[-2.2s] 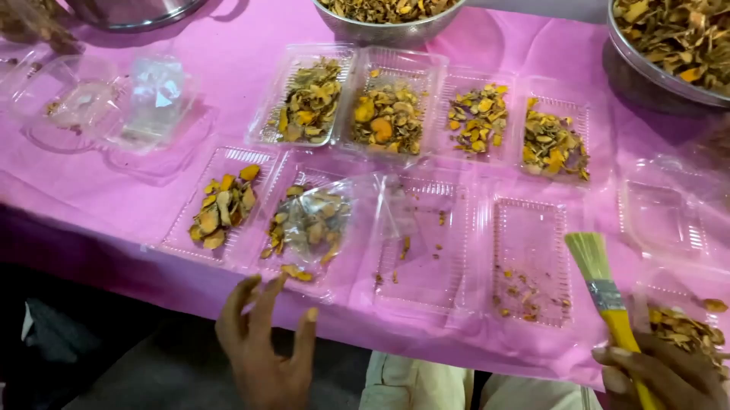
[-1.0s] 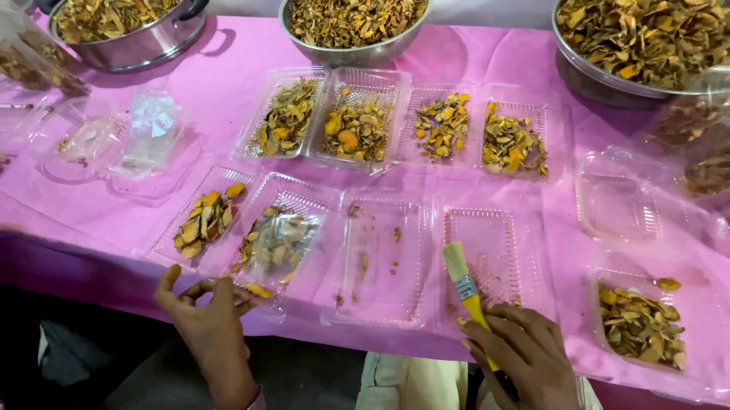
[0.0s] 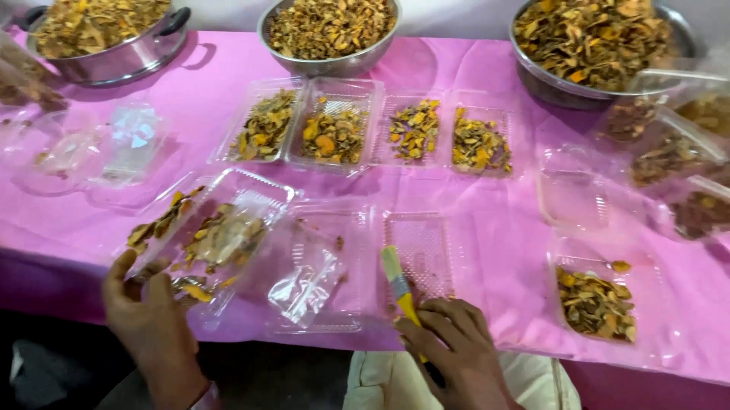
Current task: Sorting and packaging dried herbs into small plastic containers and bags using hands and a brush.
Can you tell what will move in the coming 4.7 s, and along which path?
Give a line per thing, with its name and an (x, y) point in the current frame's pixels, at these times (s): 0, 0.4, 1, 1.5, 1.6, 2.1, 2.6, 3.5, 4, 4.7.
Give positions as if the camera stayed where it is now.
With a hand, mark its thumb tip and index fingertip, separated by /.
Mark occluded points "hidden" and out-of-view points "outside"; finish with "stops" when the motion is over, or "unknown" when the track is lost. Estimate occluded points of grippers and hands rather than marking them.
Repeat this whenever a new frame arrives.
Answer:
yellow-handled brush: (407, 305) (413, 304) (415, 305) (377, 313) (367, 313) (288, 294) (264, 258) (395, 242) (648, 304) outside
large clear clamshell with herb slices: (196, 233) (212, 239) (198, 231) (185, 239) (177, 241) (144, 227) (146, 216) (166, 228) (400, 259) (405, 273)
large clear clamshell with crumbs: (374, 268) (380, 262) (380, 265) (346, 271) (337, 273) (270, 251) (245, 230) (246, 238) stops
left hand: (162, 277)/(131, 253) (186, 273)/(171, 265) (168, 282)/(156, 251) (152, 293)/(145, 261) (149, 297)/(134, 267) (105, 281)/(93, 254) (126, 272)/(100, 244) (132, 289)/(111, 255) (363, 316)/(357, 270) (400, 336)/(342, 275)
right hand: (408, 346)/(398, 322) (412, 342)/(404, 321) (413, 344)/(407, 325) (374, 346)/(366, 328) (365, 347)/(357, 330) (286, 319)/(277, 306) (245, 292)/(252, 275) (382, 266)/(383, 248) (624, 317)/(634, 306) (720, 372)/outside

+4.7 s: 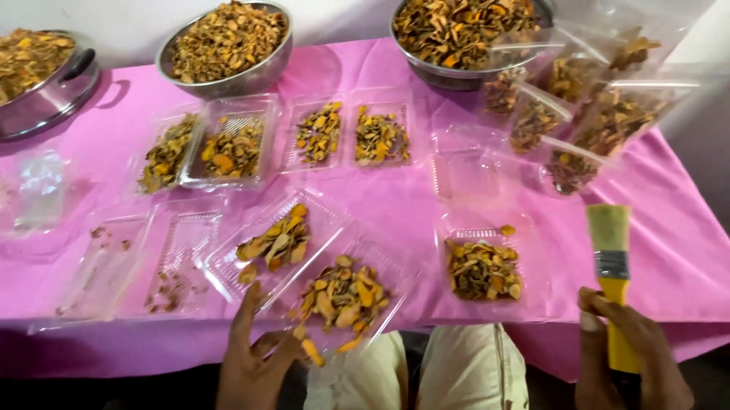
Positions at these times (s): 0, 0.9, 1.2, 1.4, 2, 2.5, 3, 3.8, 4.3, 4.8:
yellow-handled brush: (615, 290) (548, 322) (549, 330) (532, 339) (596, 372) (674, 347) (667, 331) (528, 263) (563, 298) (519, 310)
large clear clamshell with herb slices: (310, 271) (312, 251) (320, 240) stops
small clear clamshell with herbs: (477, 216) (477, 216) (500, 239) (502, 248) (506, 293) (531, 286) (509, 251) (480, 217) stops
left hand: (305, 333)/(252, 284) (304, 317)/(275, 280) (337, 334)/(293, 285) (357, 358)/(356, 322) (447, 360)/(443, 353) (419, 270)/(449, 235) (444, 168)/(483, 152) (442, 141)/(463, 125) (373, 244)/(394, 230) (356, 237)/(363, 229)
right hand: (577, 312)/(592, 297) (542, 357)/(542, 334) (535, 368)/(543, 340) (508, 371)/(524, 350) (577, 373)/(582, 376) (657, 340)/(653, 328) (660, 336)/(657, 312) (526, 278)/(521, 251) (572, 301)/(560, 288) (515, 335)/(510, 317)

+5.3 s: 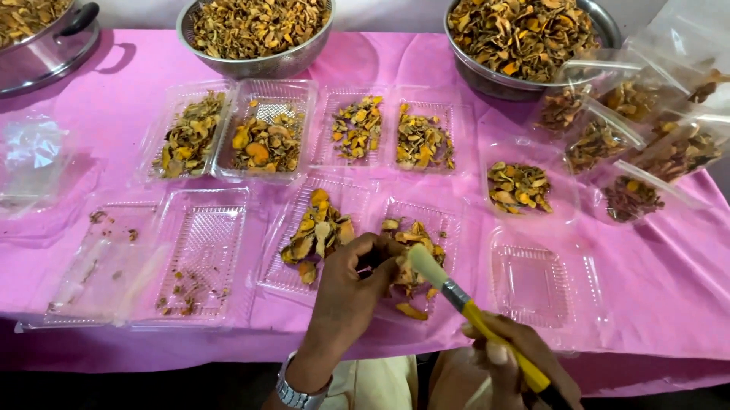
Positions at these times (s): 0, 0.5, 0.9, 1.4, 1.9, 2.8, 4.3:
yellow-handled brush: (479, 319) (497, 324) (603, 330) (667, 359) (557, 347) (424, 294) (415, 278)
single dried herb slice: (399, 259) (394, 261) (458, 251) (539, 291) stops
left hand: (403, 259)/(408, 253) (397, 265)/(402, 253) (466, 263)/(469, 255) (416, 256)/(441, 238) (413, 284)/(422, 266) (389, 284)/(399, 258) (336, 312)/(340, 297)
right hand: (487, 327)/(472, 315) (516, 328)/(500, 317) (645, 343)/(608, 329) (728, 385)/(689, 362) (573, 347)/(554, 332) (422, 332)/(421, 296) (538, 282)/(532, 259)

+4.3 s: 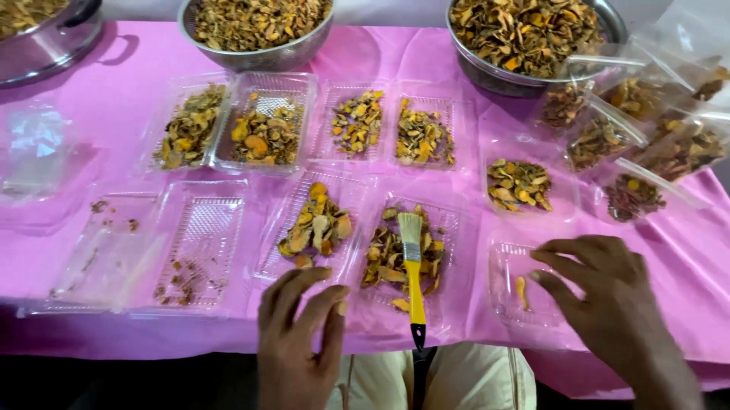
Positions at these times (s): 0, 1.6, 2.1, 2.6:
small clear zip bag: (105, 264) (124, 260) (106, 251) (343, 365)
left hand: (338, 305)/(342, 291) (152, 262)/(124, 248) (78, 253)/(70, 263) (324, 312)/(312, 342)

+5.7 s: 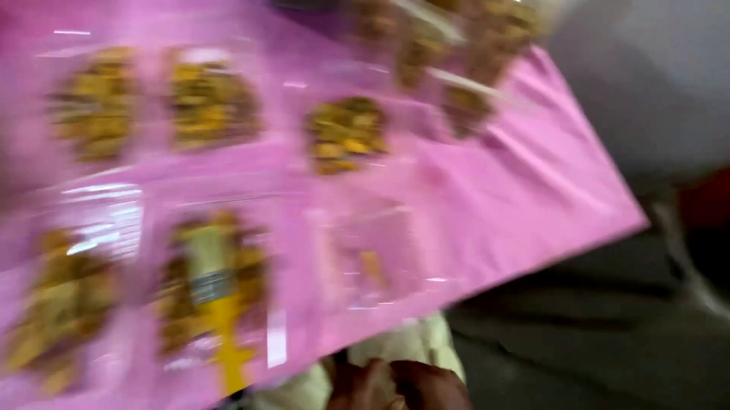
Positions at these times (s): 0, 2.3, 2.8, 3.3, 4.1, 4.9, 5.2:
small clear zip bag: hidden (422, 369) (372, 384) (291, 409) (361, 122) (387, 104) (393, 84)
handful of dried herb slices: hidden hidden hidden hidden (416, 111) (427, 55) (427, 61)
left hand: (399, 369)/(388, 354) (402, 363)/(406, 333) unknown
right hand: (398, 383)/(385, 373) (450, 365)/(409, 362) unknown

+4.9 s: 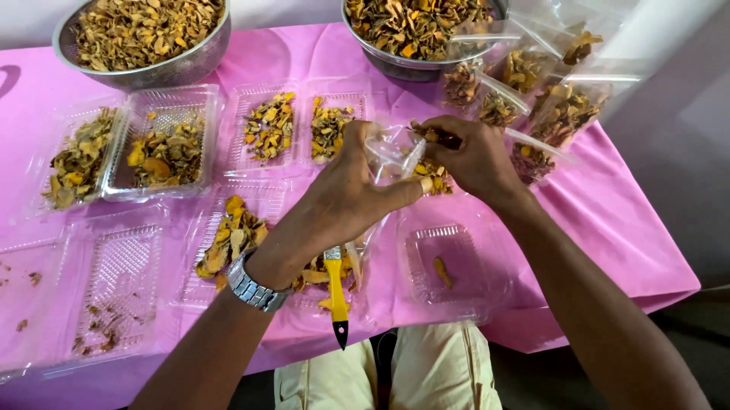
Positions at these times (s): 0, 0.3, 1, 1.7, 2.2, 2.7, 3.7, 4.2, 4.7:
small clear zip bag: (394, 157) (399, 148) (398, 147) (435, 125) (435, 120) (437, 117) (425, 110) (386, 113) (392, 114)
handful of dried herb slices: (431, 134) (432, 138) (445, 106) (460, 98) (456, 95) (447, 95) (424, 117) (383, 129) (390, 130)
left hand: (423, 185)/(380, 130) (419, 183)/(385, 117) (399, 186)/(384, 111) (456, 154)/(418, 92) (443, 157)/(415, 82) (446, 160)/(426, 94) (437, 153)/(412, 71) (424, 146)/(372, 65) (429, 144)/(377, 65)
right hand: (424, 146)/(421, 125) (424, 150)/(423, 133) (435, 119)/(436, 104) (449, 105)/(456, 74) (449, 105)/(449, 81) (452, 105)/(438, 63) (456, 50)/(449, 27) (447, 186)/(420, 164) (439, 183)/(441, 174)

